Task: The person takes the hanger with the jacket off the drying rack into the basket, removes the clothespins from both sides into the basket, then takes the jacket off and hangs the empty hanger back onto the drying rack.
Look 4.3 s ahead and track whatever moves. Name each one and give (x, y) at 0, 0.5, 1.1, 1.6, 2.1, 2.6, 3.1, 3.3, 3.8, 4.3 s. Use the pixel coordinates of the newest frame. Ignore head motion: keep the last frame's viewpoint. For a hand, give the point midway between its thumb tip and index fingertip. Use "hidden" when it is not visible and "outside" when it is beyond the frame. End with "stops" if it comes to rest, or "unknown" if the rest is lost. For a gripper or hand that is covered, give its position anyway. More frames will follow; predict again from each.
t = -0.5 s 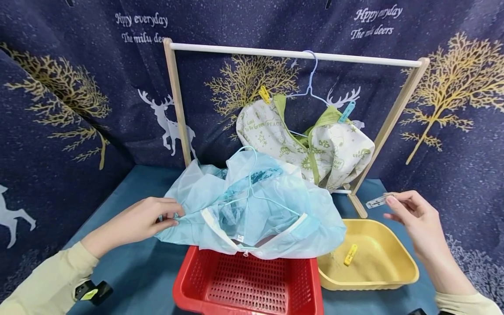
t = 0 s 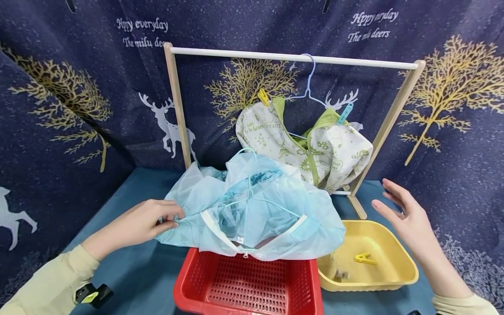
mint green wire hanger: (250, 208) (250, 209) (250, 208) (248, 207) (247, 208) (247, 208) (246, 206) (247, 205) (246, 197) (241, 191)
left hand: (178, 226) (178, 227) (178, 227) (176, 228) (175, 229) (175, 228) (177, 225) (178, 224) (174, 217) (171, 215)
right hand: (381, 190) (348, 190) (319, 195) (305, 212) (304, 220) (307, 223) (306, 221) (306, 220) (317, 211) (327, 202)

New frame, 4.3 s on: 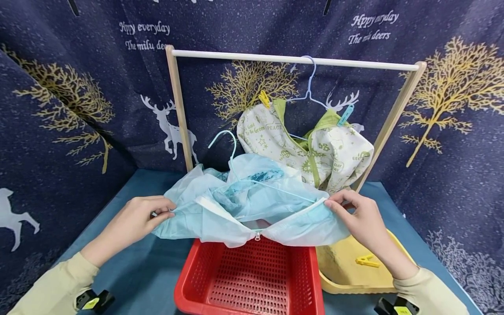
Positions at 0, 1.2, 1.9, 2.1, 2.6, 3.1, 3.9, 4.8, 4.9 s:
mint green wire hanger: (242, 192) (238, 189) (240, 188) (239, 188) (236, 190) (224, 170) (233, 183) (237, 188) (237, 188)
right hand: (328, 203) (331, 197) (330, 194) (326, 196) (326, 200) (323, 213) (314, 232) (285, 263) (284, 265)

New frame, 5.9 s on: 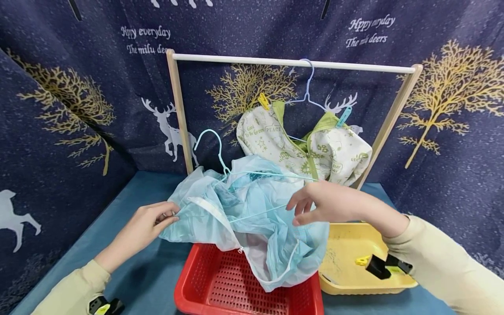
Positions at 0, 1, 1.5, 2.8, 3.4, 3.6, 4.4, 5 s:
light blue jacket: (254, 218) (254, 219) (253, 220) (256, 221) (257, 222) (257, 221) (259, 222) (263, 223)
mint green wire hanger: (239, 191) (242, 193) (242, 197) (279, 199) (296, 183) (301, 178) (308, 152) (303, 133)
left hand: (177, 219) (179, 219) (179, 220) (187, 216) (194, 212) (194, 212) (203, 209) (219, 213)
right hand: (289, 219) (238, 172) (240, 181) (283, 175) (297, 158) (302, 152) (308, 124) (300, 103)

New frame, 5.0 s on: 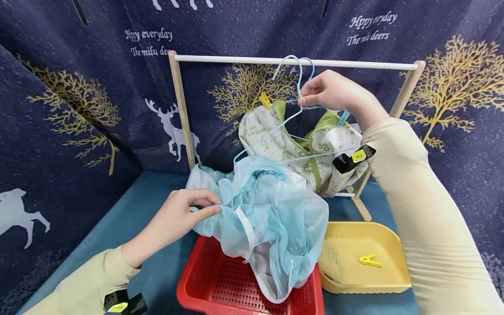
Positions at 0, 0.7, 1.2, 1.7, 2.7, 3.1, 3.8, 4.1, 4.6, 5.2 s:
mint green wire hanger: (303, 132) (282, 106) (270, 103) (264, 113) (258, 122) stops
left hand: (219, 211) (247, 214) (258, 227) (255, 238) (248, 260) (249, 266) (258, 275) (261, 276) (273, 274) (273, 278)
right hand: (300, 102) (280, 77) (268, 73) (261, 82) (254, 95) (248, 83) (236, 96) (237, 102) (236, 131) (244, 154)

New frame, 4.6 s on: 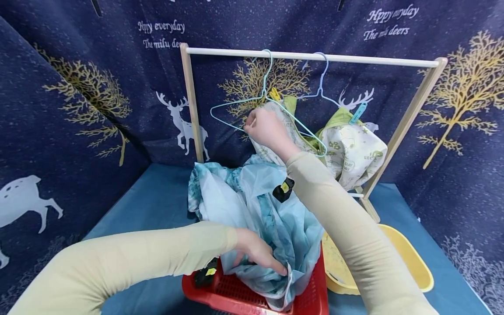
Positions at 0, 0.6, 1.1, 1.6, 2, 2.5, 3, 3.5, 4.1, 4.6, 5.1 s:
light blue jacket: (263, 224) (263, 224) (263, 224) (263, 224) (263, 224) (263, 224) (261, 228) (259, 230) (257, 232) (256, 231) (252, 229)
left hand: (279, 271) (279, 275) (280, 282) (279, 281) (281, 281) (280, 277) (275, 273) (260, 272) (241, 222) (247, 176) (225, 166)
right hand: (246, 127) (253, 150) (254, 162) (262, 178) (266, 174) (266, 171) (269, 196) (274, 230) (268, 260) (260, 276) (247, 285)

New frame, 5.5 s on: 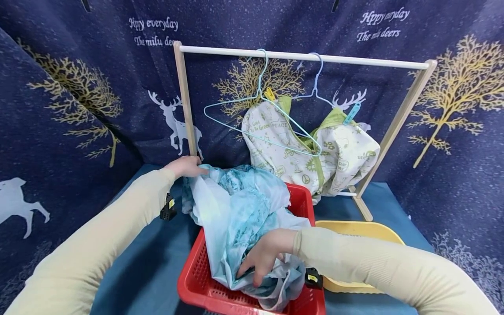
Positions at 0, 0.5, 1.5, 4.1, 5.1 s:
light blue jacket: (247, 229) (246, 228) (246, 229) (252, 241) (249, 240)
left hand: (202, 168) (198, 176) (213, 155) (258, 250) (259, 252)
right hand: (246, 286) (246, 286) (245, 288) (250, 243) (250, 179)

